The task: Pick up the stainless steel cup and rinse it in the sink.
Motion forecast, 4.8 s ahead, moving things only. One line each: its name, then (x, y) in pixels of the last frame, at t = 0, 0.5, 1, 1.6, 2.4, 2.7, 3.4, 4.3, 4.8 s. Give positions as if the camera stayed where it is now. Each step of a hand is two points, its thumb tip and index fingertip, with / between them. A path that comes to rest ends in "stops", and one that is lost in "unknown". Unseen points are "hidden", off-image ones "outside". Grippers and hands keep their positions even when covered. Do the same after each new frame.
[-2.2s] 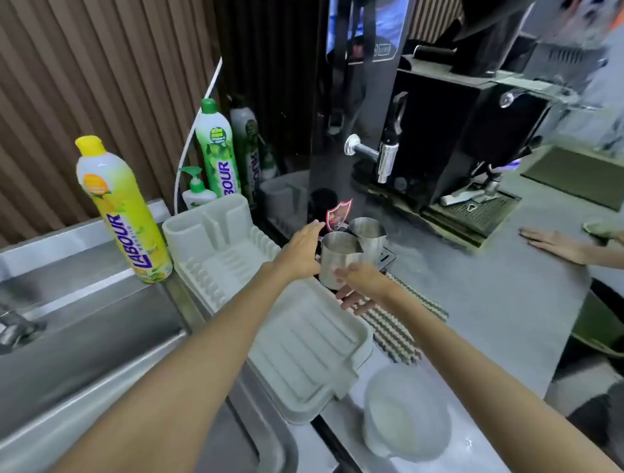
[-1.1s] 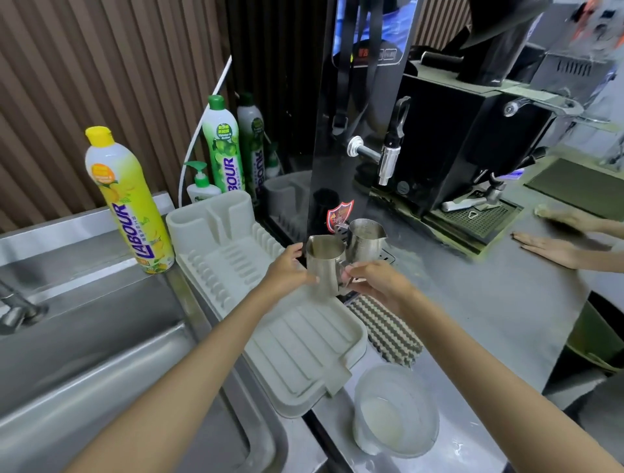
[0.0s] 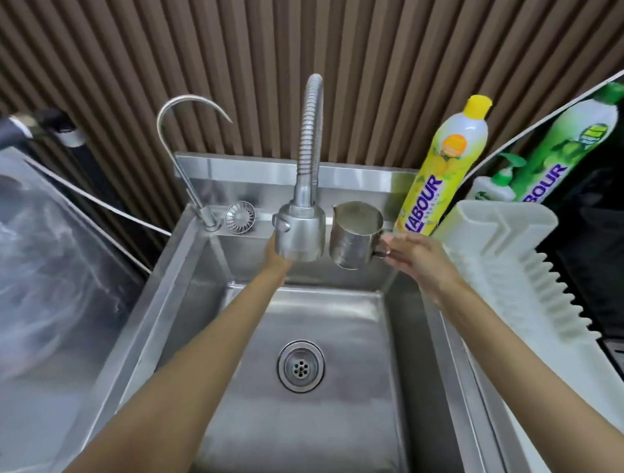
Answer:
stainless steel cup with handle: (355, 235) (368, 232) (349, 242) (314, 298) (322, 288) (294, 282) (298, 282) (294, 302) (298, 276)
right hand: (385, 237)/(380, 242) (396, 236)/(397, 245) (378, 247)/(378, 255) (343, 279)/(346, 287) (348, 271)/(356, 280) (324, 279)/(324, 289) (324, 283)/(329, 296) (330, 280)/(325, 295) (322, 276)/(329, 287)

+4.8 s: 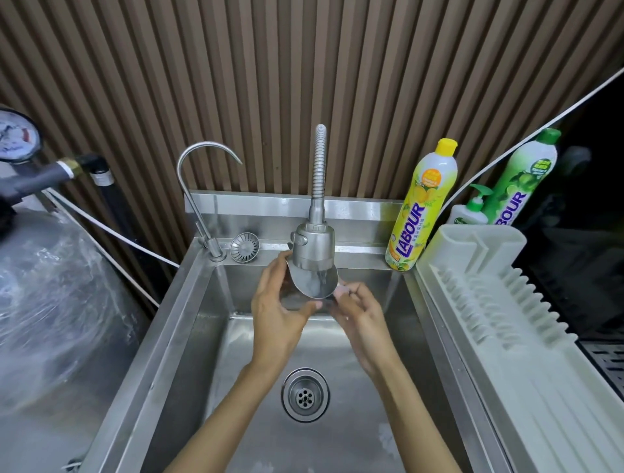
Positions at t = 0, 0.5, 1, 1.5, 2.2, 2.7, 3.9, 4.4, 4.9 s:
stainless steel cup with handle: (310, 289) (330, 299) (302, 299) (314, 286) (317, 292) (309, 315) (312, 282) (323, 307) (299, 287)
left hand: (330, 303)/(295, 248) (345, 307)/(320, 287) (329, 303)/(285, 267) (335, 305)/(303, 254) (338, 308)/(312, 277) (335, 301)/(296, 286) (336, 305)/(306, 251) (348, 301)/(314, 288) (327, 293)/(278, 249)
right hand: (331, 288)/(338, 297) (349, 283)/(360, 296) (330, 293)/(331, 305) (339, 288)/(354, 298) (341, 285)/(349, 293) (336, 289)/(343, 304) (332, 293)/(342, 303) (343, 280)/(354, 295) (325, 291)/(324, 302)

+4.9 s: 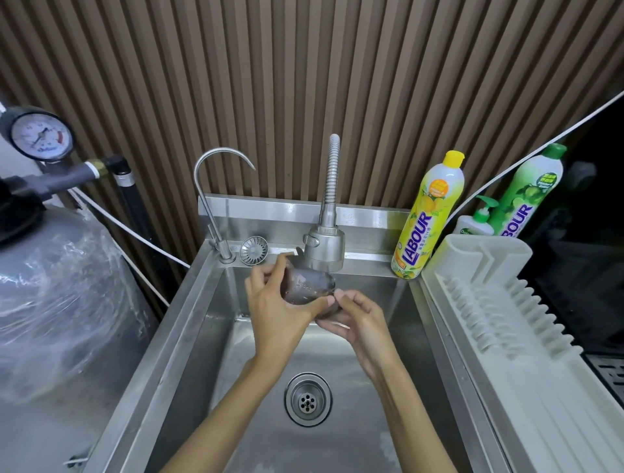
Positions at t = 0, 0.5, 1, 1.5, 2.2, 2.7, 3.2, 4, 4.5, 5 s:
stainless steel cup with handle: (308, 289) (338, 283) (349, 281) (317, 295) (320, 291) (322, 314) (317, 283) (317, 282) (336, 306) (309, 297)
left hand: (336, 295)/(289, 251) (318, 327)/(321, 316) (331, 334)/(332, 318) (330, 319)/(312, 274) (340, 316)/(316, 286) (341, 312)/(309, 283) (326, 304)/(309, 247) (329, 301)/(309, 246) (350, 321)/(330, 302) (329, 309)/(294, 261)
right hand: (333, 293)/(332, 304) (341, 280)/(339, 276) (344, 293)/(334, 291) (341, 302)/(353, 310) (346, 285)/(351, 287) (349, 285)/(351, 299) (337, 286)/(341, 296) (339, 286)/(343, 294) (351, 286)/(363, 297) (331, 302)/(328, 311)

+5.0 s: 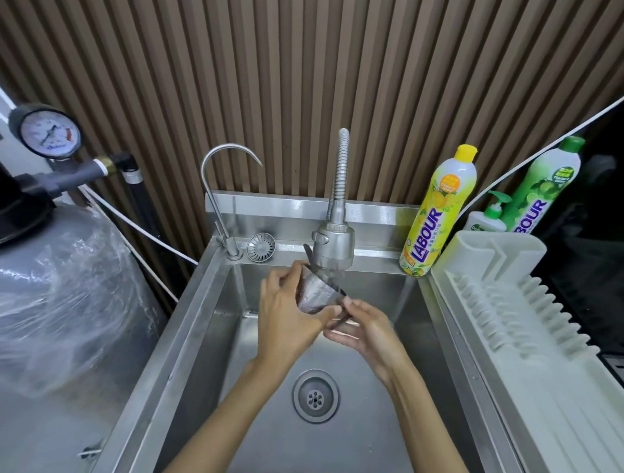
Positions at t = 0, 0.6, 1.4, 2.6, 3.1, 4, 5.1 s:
stainless steel cup with handle: (317, 295) (328, 282) (322, 279) (328, 310) (325, 275) stops
left hand: (338, 306)/(302, 258) (345, 300)/(321, 242) (340, 297)/(319, 242) (354, 303)/(324, 283) (345, 293)/(322, 239) (351, 297)/(325, 248) (351, 288)/(325, 239)
right hand: (340, 300)/(337, 308) (346, 288)/(355, 298) (345, 285)/(351, 295) (356, 287)/(359, 300) (351, 281)/(362, 288) (358, 278)/(375, 287) (357, 274)/(368, 283)

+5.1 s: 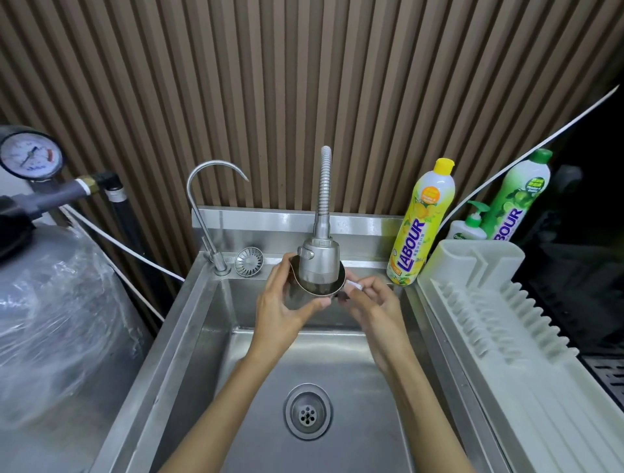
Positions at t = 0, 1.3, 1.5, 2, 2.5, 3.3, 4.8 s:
stainless steel cup with handle: (315, 286) (334, 280) (339, 286) (314, 302) (320, 321) (327, 323) (311, 312)
left hand: (338, 301)/(311, 253) (312, 319)/(319, 326) (320, 303)/(322, 324) (322, 334)/(298, 290) (340, 323)/(310, 295) (346, 321)/(319, 306) (337, 312)/(294, 281)
right hand: (344, 287)/(354, 295) (329, 304)/(318, 297) (340, 292)/(337, 287) (339, 306)/(348, 311) (346, 298)/(354, 311) (349, 289)/(358, 305) (341, 295)/(341, 310)

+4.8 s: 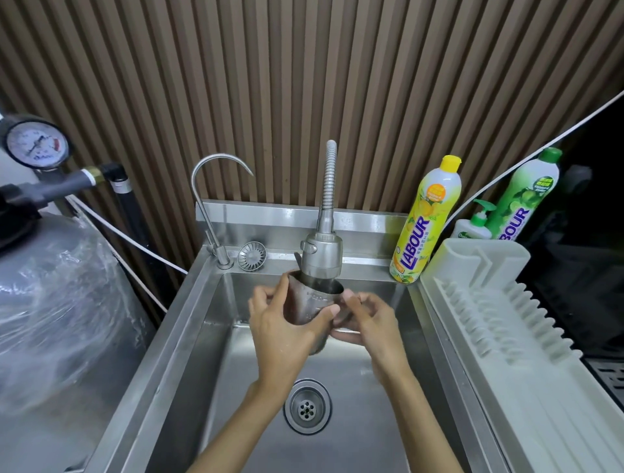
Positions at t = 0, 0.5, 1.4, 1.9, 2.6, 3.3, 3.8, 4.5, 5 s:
stainless steel cup with handle: (312, 307) (318, 283) (316, 286) (329, 317) (310, 294) (318, 288) (339, 315) (313, 316) (318, 288)
left hand: (338, 308)/(296, 276) (340, 304)/(311, 254) (333, 307)/(309, 256) (351, 311)/(324, 294) (340, 304)/(306, 252) (336, 310)/(309, 254) (346, 323)/(332, 308) (337, 304)/(308, 281) (342, 307)/(308, 254)
right hand: (343, 291)/(343, 306) (344, 282)/(351, 286) (337, 291)/(353, 298) (351, 286)/(361, 299) (338, 294)/(340, 305) (339, 295)/(347, 303) (347, 296)/(367, 310) (340, 294)/(349, 306) (342, 291)/(353, 302)

